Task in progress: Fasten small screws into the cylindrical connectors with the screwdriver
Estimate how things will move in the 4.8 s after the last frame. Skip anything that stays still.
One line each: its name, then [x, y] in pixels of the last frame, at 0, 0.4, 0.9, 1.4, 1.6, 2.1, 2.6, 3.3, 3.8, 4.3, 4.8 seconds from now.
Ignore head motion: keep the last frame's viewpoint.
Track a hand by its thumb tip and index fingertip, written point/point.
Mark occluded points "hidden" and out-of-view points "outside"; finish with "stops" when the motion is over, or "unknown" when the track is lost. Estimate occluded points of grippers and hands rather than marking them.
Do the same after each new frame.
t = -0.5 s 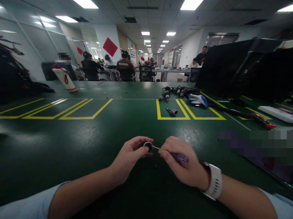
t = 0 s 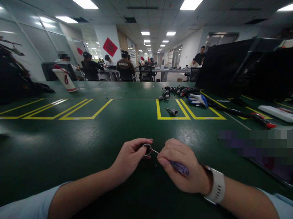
purple-handled screwdriver: [175, 165] [175, 167] [175, 165] [174, 168] [175, 166] [175, 163] [175, 143] [180, 137] [174, 156] [171, 167] [172, 165]
small dark screw: [156, 165] [156, 165] [156, 165] [156, 165] [156, 165] [156, 165] [156, 165] [152, 153] hidden hidden hidden
left hand: [149, 146]/[154, 142] [150, 146]/[154, 143] [150, 147]/[154, 143] [150, 146]/[154, 142] [150, 147]/[154, 143] [149, 146]/[153, 143] [145, 144]/[150, 138] [149, 148]/[149, 138] [150, 149]/[151, 137] stops
right hand: [162, 163]/[157, 165] [162, 164]/[157, 166] [162, 160]/[157, 165] [161, 163]/[156, 166] [162, 162]/[156, 166] [162, 160]/[157, 164] [162, 143]/[165, 156] [170, 133]/[168, 144] [162, 155]/[158, 159] [158, 164]/[154, 165] [160, 162]/[155, 164]

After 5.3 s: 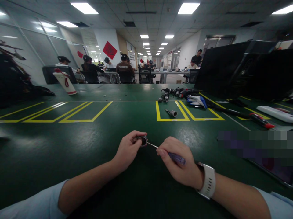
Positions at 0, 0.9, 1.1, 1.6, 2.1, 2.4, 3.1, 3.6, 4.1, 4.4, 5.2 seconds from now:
cylindrical metal connector: [143, 141] [138, 117] [137, 118] [138, 120] stops
purple-handled screwdriver: [172, 156] [156, 119] [154, 121] [152, 124] [149, 123] stops
left hand: [145, 138]/[147, 134] [144, 120]/[140, 116] [145, 121]/[140, 118] [143, 122]/[140, 122] stops
right hand: [160, 152]/[157, 156] [158, 114]/[155, 118] [155, 116]/[153, 118] [148, 124]/[145, 125] [150, 123]/[147, 125] [150, 123]/[147, 125] [150, 123]/[147, 127] [152, 122]/[149, 124] stops

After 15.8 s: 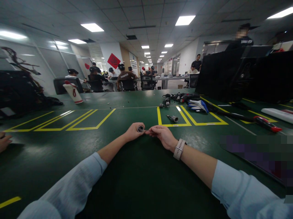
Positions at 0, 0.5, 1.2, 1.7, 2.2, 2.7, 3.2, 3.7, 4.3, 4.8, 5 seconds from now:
cylindrical metal connector: [140, 129] [140, 127] [140, 128] [139, 127] [140, 128] [146, 145] [138, 153] [135, 150] [138, 152] stops
purple-handled screwdriver: [149, 130] [151, 129] [149, 129] [148, 128] [157, 127] [164, 139] [166, 164] [170, 160] [178, 150] [176, 153] [178, 149]
left hand: [146, 132]/[143, 132] [144, 130]/[142, 131] [146, 130]/[143, 131] [146, 129]/[142, 129] [148, 132]/[142, 131] [154, 148]/[150, 146] [160, 173]/[156, 171] [156, 182]/[155, 168] [151, 179]/[159, 171] [151, 186]/[162, 173] [149, 184]/[157, 180]
right hand: [151, 128]/[149, 130] [154, 126]/[153, 130] [150, 128]/[147, 132] [150, 129]/[147, 131] [157, 123]/[157, 128] [159, 139]/[157, 141] [167, 166]/[159, 167] [164, 161]/[159, 160] [168, 150]/[171, 161] [167, 152]/[171, 163] [168, 147]/[172, 158]

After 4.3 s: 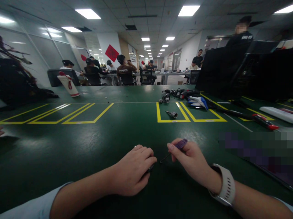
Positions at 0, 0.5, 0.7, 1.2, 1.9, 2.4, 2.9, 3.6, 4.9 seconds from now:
cylindrical metal connector: [136, 147] [137, 148] [136, 148] [139, 149] [145, 150] [146, 150] [147, 149] stops
purple-handled screwdriver: [178, 146] [176, 149] [178, 145] [177, 144] [176, 142] [177, 140] [176, 143] [183, 141] [180, 158]
small dark screw: hidden hidden [162, 162] [162, 162] [162, 162] [160, 161] [160, 163] [152, 148] hidden
left hand: [149, 174]/[157, 166] [148, 180]/[160, 169] [147, 179]/[155, 175] [147, 175]/[156, 170] [143, 153]/[151, 147] [144, 156]/[152, 148] [142, 168]/[158, 172] [149, 156]/[152, 143] [150, 151]/[151, 142]
right hand: [168, 146]/[170, 156] [166, 148]/[170, 158] [168, 143]/[171, 154] [167, 142]/[171, 152] [167, 141]/[170, 150] [169, 139]/[169, 146] [166, 143]/[168, 152] [175, 141]/[171, 143] [168, 157]/[164, 160]

